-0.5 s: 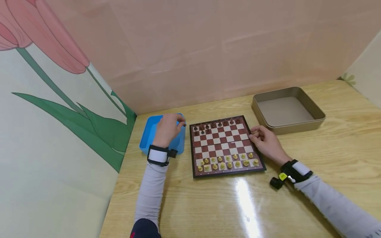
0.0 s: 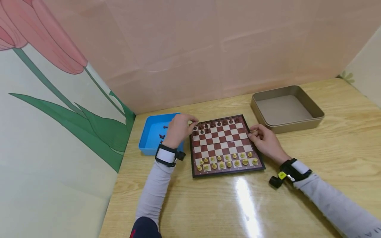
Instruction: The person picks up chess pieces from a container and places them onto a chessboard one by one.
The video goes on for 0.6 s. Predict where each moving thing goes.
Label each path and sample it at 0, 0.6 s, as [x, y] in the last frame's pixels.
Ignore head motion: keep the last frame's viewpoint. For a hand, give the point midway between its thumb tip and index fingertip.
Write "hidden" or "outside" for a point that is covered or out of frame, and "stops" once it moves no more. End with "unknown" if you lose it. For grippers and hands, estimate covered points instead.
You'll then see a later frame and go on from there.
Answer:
dark brown chess pawn: [198, 124] [209, 128]
left hand: [208, 122] [220, 126]

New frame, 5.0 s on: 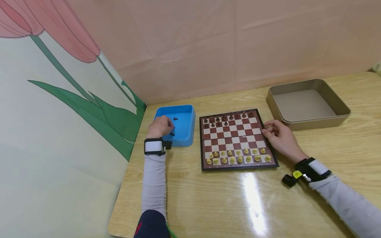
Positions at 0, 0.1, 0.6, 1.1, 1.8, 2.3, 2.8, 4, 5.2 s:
dark brown chess pawn: [173, 134] [173, 134] [172, 133] hidden hidden hidden hidden [200, 116] [231, 118]
left hand: [183, 128] [182, 130] [183, 132] [180, 134] [179, 134] [177, 132] [180, 125] [211, 117] [239, 117]

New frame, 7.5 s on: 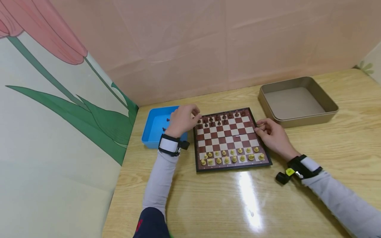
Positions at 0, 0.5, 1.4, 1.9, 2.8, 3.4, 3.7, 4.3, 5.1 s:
dark brown chess pawn: [164, 129] [164, 129] [164, 129] [163, 129] [164, 129] [170, 122] [176, 118] [196, 116] [217, 113]
left hand: [211, 114] [188, 115] [176, 126] [172, 130] [171, 126] [179, 119] [185, 115] [206, 114] [226, 111]

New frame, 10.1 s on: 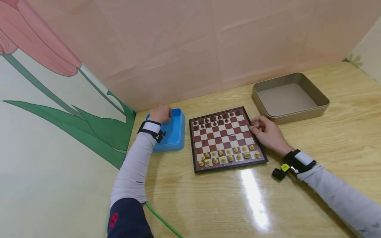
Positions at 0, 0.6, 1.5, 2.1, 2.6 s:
dark brown chess pawn: hidden hidden [168, 122] [174, 112] [204, 109]
left hand: [180, 117] [176, 121] [175, 123] [182, 115] [214, 109]

